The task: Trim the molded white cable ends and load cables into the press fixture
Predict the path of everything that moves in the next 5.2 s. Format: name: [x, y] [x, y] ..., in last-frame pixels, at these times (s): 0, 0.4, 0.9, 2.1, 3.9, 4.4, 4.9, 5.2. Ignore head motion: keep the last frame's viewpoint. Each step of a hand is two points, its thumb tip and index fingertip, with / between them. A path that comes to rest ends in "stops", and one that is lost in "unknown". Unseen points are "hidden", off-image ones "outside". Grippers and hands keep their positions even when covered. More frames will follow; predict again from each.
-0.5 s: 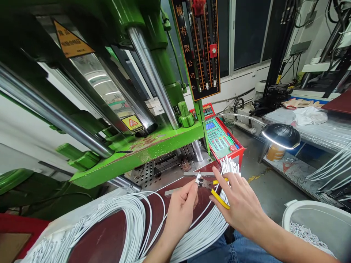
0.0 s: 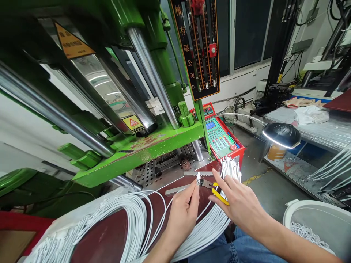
yellow-handled cutting pliers: [215, 190] [215, 191] [215, 190] [215, 191] [308, 201] outside [342, 259] [261, 190]
single white cable: [190, 193] [190, 192] [190, 191] [190, 191] [202, 188] [210, 189] [217, 190] [221, 191]
left hand: [200, 188]/[205, 180] [197, 183]/[203, 182] [198, 183]/[203, 193] [200, 181]/[203, 194] [219, 176]/[218, 186] unknown
right hand: [212, 197]/[213, 171] [212, 202]/[210, 204] [211, 197]/[214, 168] [212, 198]/[213, 174] [303, 205]/[306, 197] outside [335, 260]/[333, 259] [252, 188]/[250, 192]

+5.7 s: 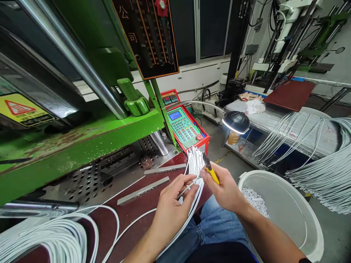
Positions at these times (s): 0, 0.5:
yellow-handled cutting pliers: [211, 172] [218, 174]
single white cable: [180, 194] [186, 200]
left hand: [196, 185]/[199, 179] [203, 185]/[207, 187]

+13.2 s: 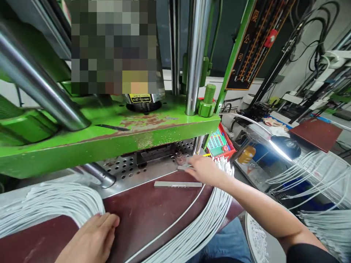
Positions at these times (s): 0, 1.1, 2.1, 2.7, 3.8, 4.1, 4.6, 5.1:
yellow-handled cutting pliers: [204, 156] [171, 117] [175, 117] stops
single white cable: [175, 222] [187, 213] hidden hidden hidden hidden hidden hidden
small bunch of white cables: hidden hidden [185, 208] [219, 245] [231, 216] [231, 215] [229, 216] [221, 227]
right hand: [184, 174]/[187, 170] [184, 120]/[182, 120] [199, 201]/[195, 196] [221, 185]/[225, 189] [221, 187]/[208, 186] [220, 186]/[210, 177] [214, 192]/[209, 189] [207, 203]/[199, 203]

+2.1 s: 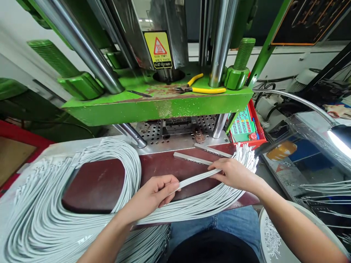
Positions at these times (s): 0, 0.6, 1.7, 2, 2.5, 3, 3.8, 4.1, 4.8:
small bunch of white cables: [195, 179] [221, 220] [241, 202] [241, 200] [238, 200] [228, 207] [197, 198] [193, 193] [199, 188]
metal fixture bar: [193, 159] [193, 159] [193, 159] [193, 159] [193, 159] [193, 159] [186, 154] [187, 147] [192, 151]
left hand: [179, 183]/[171, 197] [206, 246]/[203, 251] [240, 196]/[248, 199] [241, 197]/[244, 208] [240, 194]/[243, 204] [230, 193]/[233, 203] [199, 178]/[202, 189] [198, 173]/[198, 185] [208, 171]/[204, 181]
right hand: [209, 178]/[207, 172] [236, 168]/[240, 175] [236, 170]/[222, 166] [234, 169]/[225, 158] [227, 173]/[222, 169] [217, 181]/[208, 179] [193, 159]/[194, 155] [191, 151]/[185, 145] [198, 153]/[191, 148]

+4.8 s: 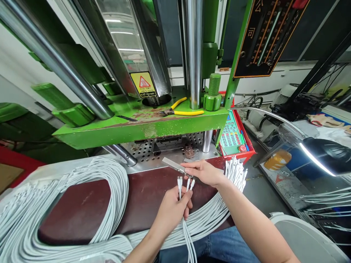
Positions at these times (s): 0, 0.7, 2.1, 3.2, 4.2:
small bunch of white cables: [184, 208] [191, 209] [189, 212] [190, 212] [187, 207]
metal fixture bar: [180, 168] [184, 165] [184, 171] [188, 166] [185, 170]
left hand: [194, 189]/[190, 200] [188, 186]/[187, 190] [184, 187]/[185, 195] [170, 188]/[172, 194] [180, 182]/[182, 188]
right hand: [184, 171]/[178, 165] [188, 168]/[181, 163] [188, 171]/[181, 168] [191, 166]/[185, 164] [189, 170]/[182, 168]

